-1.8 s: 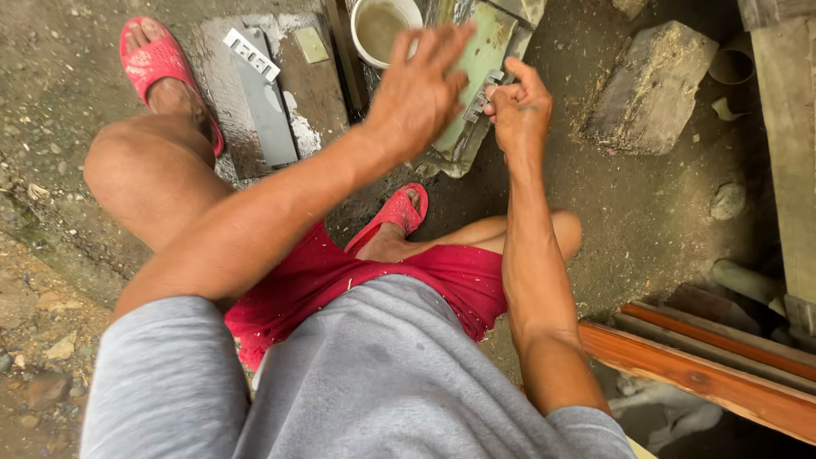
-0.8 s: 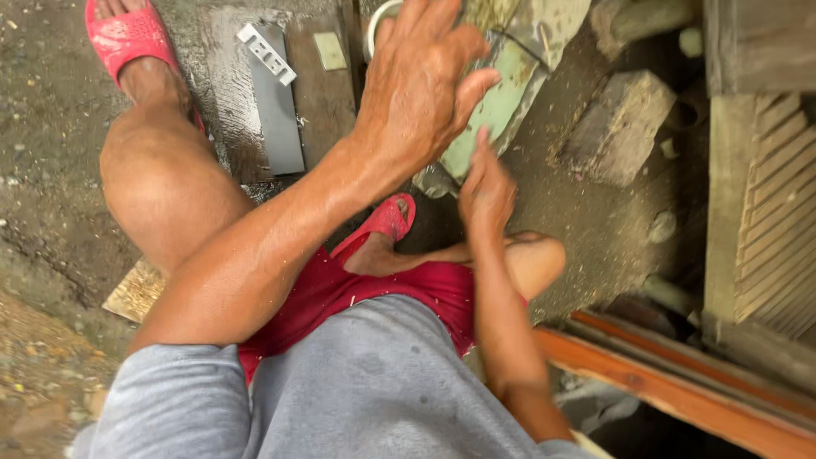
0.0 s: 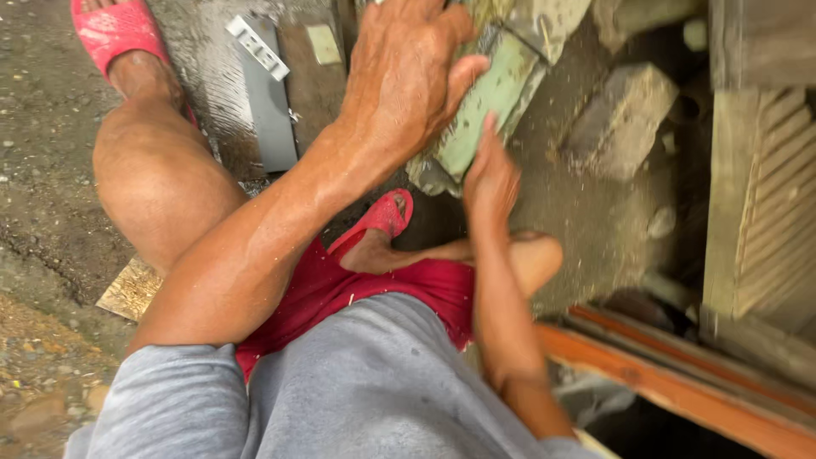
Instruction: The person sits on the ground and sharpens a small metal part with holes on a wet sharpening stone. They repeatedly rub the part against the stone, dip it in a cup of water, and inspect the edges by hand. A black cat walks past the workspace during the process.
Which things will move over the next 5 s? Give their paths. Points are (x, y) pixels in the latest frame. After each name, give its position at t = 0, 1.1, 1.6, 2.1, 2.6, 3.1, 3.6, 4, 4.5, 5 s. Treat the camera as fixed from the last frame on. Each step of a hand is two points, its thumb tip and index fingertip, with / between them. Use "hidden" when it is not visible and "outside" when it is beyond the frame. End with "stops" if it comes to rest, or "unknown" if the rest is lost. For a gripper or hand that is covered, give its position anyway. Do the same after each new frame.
left hand: (479, 62)/(458, 36) (454, 52)/(432, 25) (458, 45)/(442, 8) unknown
right hand: (487, 127)/(492, 100) (491, 136)/(494, 109) (497, 101)/(502, 72) (505, 84)/(513, 57) (483, 140)/(488, 111) (493, 125)/(498, 101) (515, 88)/(522, 61) (505, 109)/(510, 82) (480, 145)/(486, 113) (489, 123)/(493, 91)

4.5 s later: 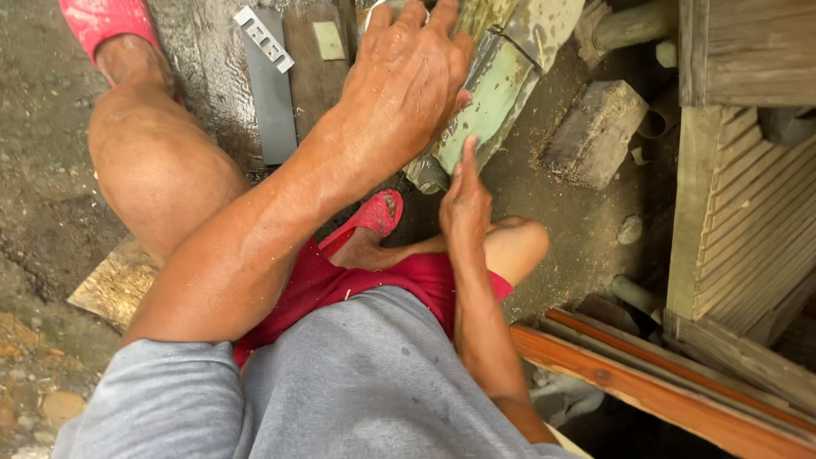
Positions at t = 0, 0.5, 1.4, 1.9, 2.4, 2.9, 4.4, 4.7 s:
left hand: (463, 105)/(452, 58) (463, 102)/(455, 56) (451, 114)/(452, 79) (445, 132)/(449, 95) (457, 111)/(460, 87) (454, 105)/(458, 82) (468, 174)/(465, 176) (450, 156)/(452, 174)
right hand: (473, 158)/(481, 128) (483, 138)/(490, 109) (501, 124)/(507, 99) (485, 146)/(490, 126) (484, 156)/(492, 132) (509, 124)/(517, 102) (517, 196)/(483, 188) (483, 199)/(480, 182)

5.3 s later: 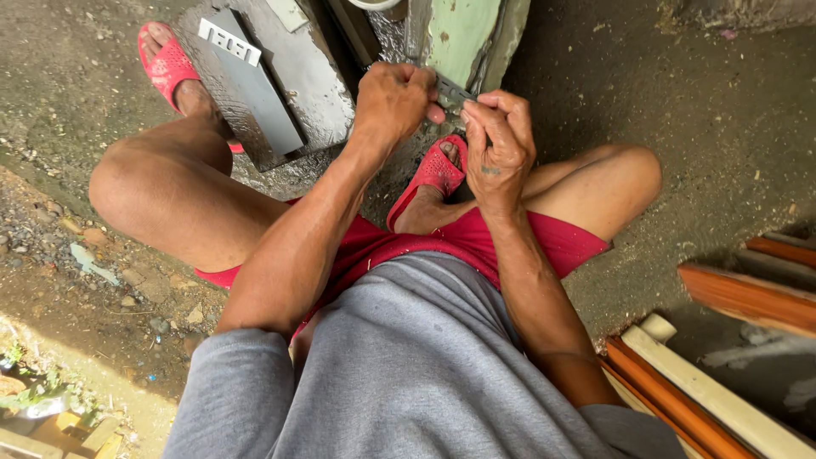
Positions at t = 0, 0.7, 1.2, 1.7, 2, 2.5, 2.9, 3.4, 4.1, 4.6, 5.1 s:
small slotted metal blade: (453, 96) outside outside outside (480, 16) (478, 36) (475, 41) outside outside (470, 47) (479, 59)
left hand: (427, 72)/(433, 99) (421, 17)/(423, 27) outside outside outside (471, 1)/outside (473, 5)/outside (472, 46)/outside (476, 14)/outside (472, 0)/outside (484, 16)/outside
right hand: (475, 115)/(470, 102) (491, 18)/(485, 18) outside outside (495, 23)/(495, 24) (477, 57)/(482, 69) (484, 50)/(485, 63) (489, 19)/(494, 31) outside/(494, 12) (475, 48)/(488, 65) (487, 60)/(492, 74)

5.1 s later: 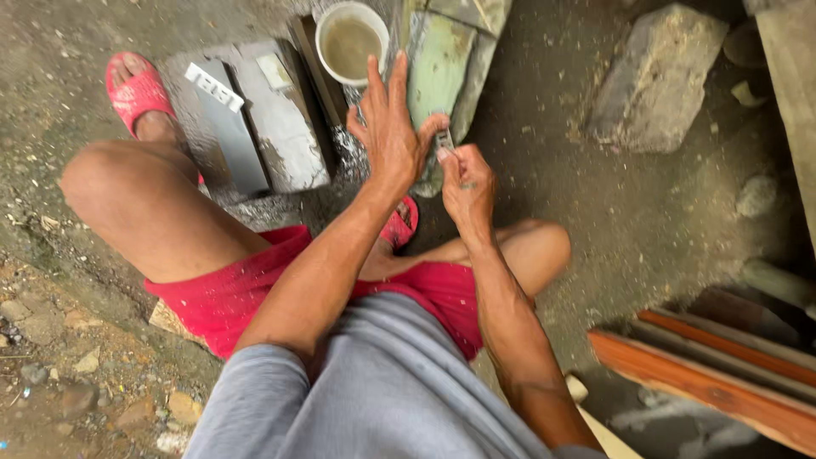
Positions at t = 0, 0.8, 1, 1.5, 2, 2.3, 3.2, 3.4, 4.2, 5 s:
small slotted metal blade: (444, 140) (445, 133) (456, 95) (441, 132) (443, 103) (444, 129) (433, 152) (431, 155) (420, 141) (443, 135)
left hand: (449, 110)/(398, 49) (442, 105)/(397, 42) (450, 84)/(409, 33) (449, 107)/(389, 48) (443, 71)/(394, 17) (444, 110)/(398, 44) (400, 145)/(420, 160) (404, 142)/(414, 162) (404, 133)/(394, 132) (423, 121)/(419, 126)
right hand: (450, 142)/(453, 153) (451, 141)/(453, 152) (457, 120)/(461, 130) (449, 134)/(452, 148) (450, 108)/(456, 120) (445, 141)/(450, 157) (451, 168)/(463, 168) (444, 169)/(447, 162) (445, 144)/(440, 141) (465, 136)/(460, 138)

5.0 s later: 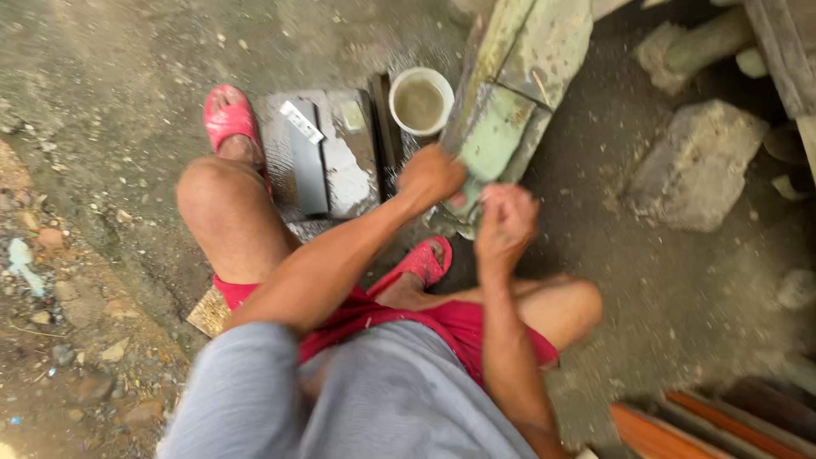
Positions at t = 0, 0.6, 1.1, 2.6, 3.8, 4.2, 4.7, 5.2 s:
small slotted metal blade: (473, 186) (465, 175) (476, 141) (472, 154) (481, 146) (482, 153) (483, 163) (488, 164)
left hand: (456, 172)/(452, 175) (448, 174)/(442, 173) (459, 148)/(452, 151) (454, 139)/(443, 153) (465, 136)/(454, 143) (479, 123)/(439, 97) (482, 150)/(449, 104) (488, 151)/(446, 100)
right hand: (493, 190)/(488, 191) (488, 178)/(485, 178) (494, 161)/(491, 160) (487, 169)/(485, 169) (494, 161)/(494, 156) (494, 161)/(497, 160) (487, 175)/(495, 189) (486, 185)/(494, 198)

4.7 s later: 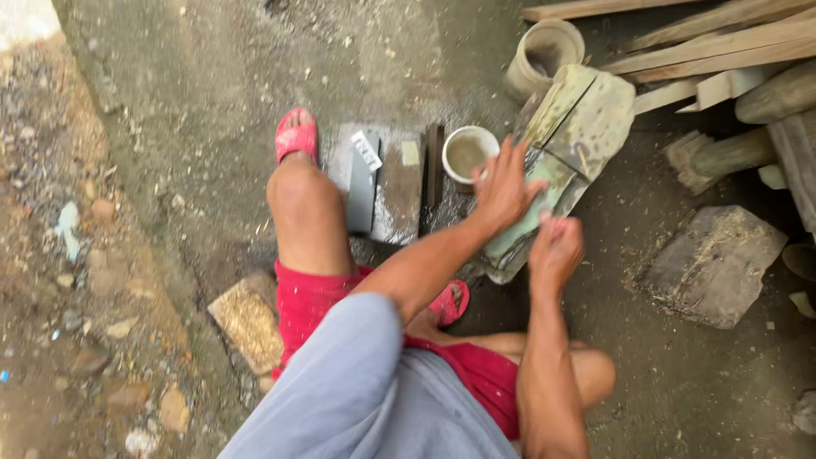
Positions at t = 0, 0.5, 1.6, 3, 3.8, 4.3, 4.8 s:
small slotted metal blade: (543, 207) (548, 209) (531, 233) (537, 205) (522, 273) (503, 256) (496, 263)
left hand: (544, 196)/(522, 150) (549, 197)/(519, 146) (539, 216)/(508, 167) (539, 192)/(505, 146) (508, 265)/(511, 264) (492, 235)/(488, 252) (486, 235)/(476, 239)
right hand: (545, 218)/(550, 232) (542, 227)/(548, 241) (534, 246)/(539, 258) (538, 223)/(546, 236) (550, 293)/(533, 293) (515, 271)/(518, 267) (526, 260)/(521, 260)

